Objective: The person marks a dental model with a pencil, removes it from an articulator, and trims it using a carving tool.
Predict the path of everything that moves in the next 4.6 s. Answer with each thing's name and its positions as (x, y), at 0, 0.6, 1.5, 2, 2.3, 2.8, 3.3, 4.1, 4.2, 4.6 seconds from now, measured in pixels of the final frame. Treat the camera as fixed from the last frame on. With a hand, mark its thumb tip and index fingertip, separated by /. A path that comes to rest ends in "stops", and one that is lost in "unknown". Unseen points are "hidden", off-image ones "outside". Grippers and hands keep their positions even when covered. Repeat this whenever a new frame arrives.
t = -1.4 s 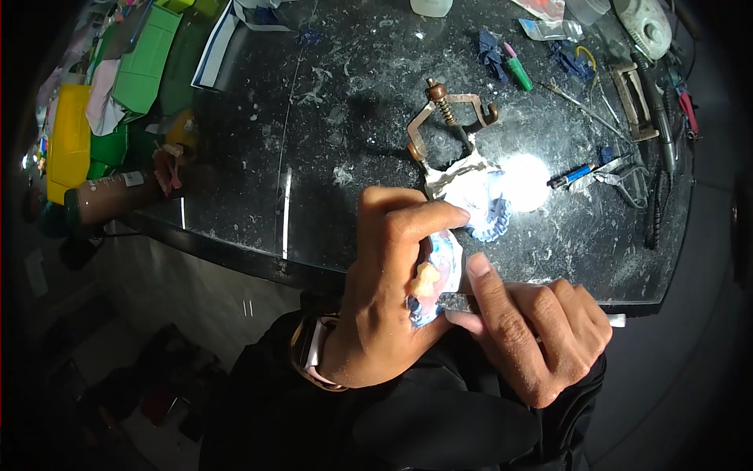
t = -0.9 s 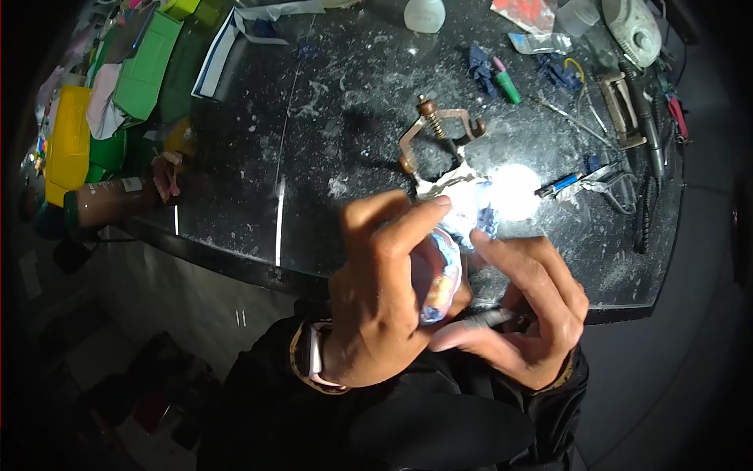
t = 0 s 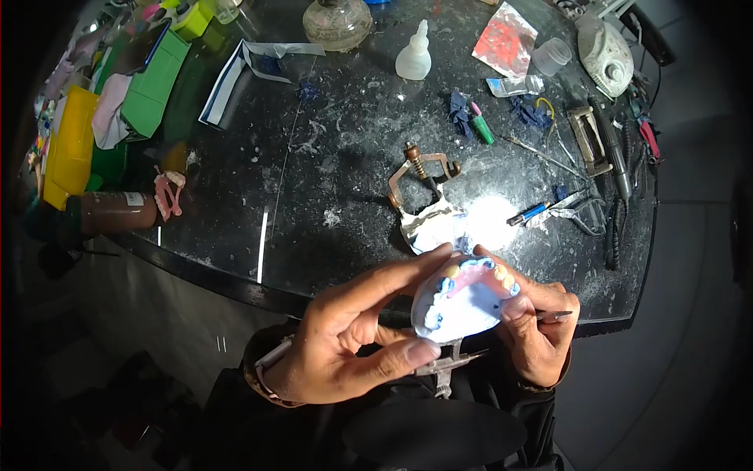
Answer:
dental model with pink wax and blue teeth: (464, 300) (429, 298) (418, 307) (418, 311) (421, 310) (418, 306) stops
metal carving knife: (539, 314) (536, 342) (515, 323) (509, 329) (503, 336) (504, 333) (494, 330) stops
left hand: (434, 363)/(438, 250) (448, 352)/(397, 277) (458, 326)/(453, 271) (459, 323)/(454, 269) (456, 308)/(444, 268) (453, 303)/(440, 264) (447, 300)/(435, 264) stops
right hand: (481, 312)/(484, 254) (455, 370)/(470, 293) (490, 330)/(495, 312) (475, 342)/(476, 318) (468, 342)/(474, 317) (469, 333)/(479, 312) (455, 330)/(467, 305) (461, 329)/(468, 305) (456, 327)/(466, 303) (464, 329)/(471, 300)

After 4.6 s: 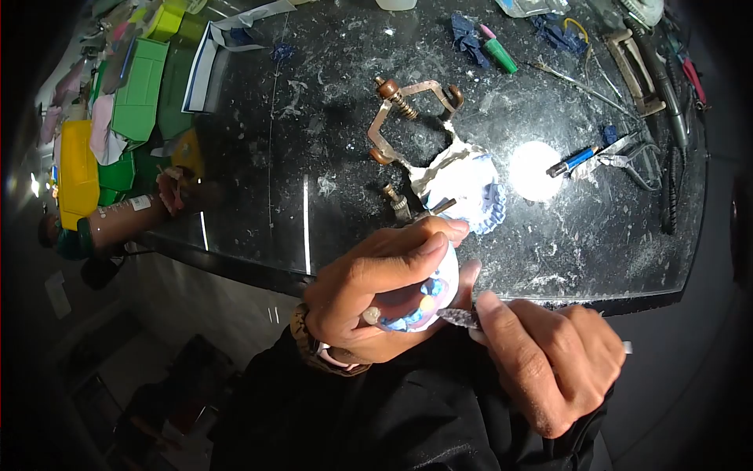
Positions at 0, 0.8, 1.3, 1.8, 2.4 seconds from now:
metal carving knife: (529, 331) (528, 329) (522, 329) (528, 327) (514, 329)
left hand: (465, 285)/(432, 244) (455, 275)/(425, 250) (446, 300)/(423, 253) (447, 288)/(419, 247) (463, 282)/(420, 239)
right hand: (484, 325)/(488, 294) (480, 324)/(481, 292) (476, 322)/(476, 294) (476, 325)/(473, 293) (466, 322)/(478, 292)

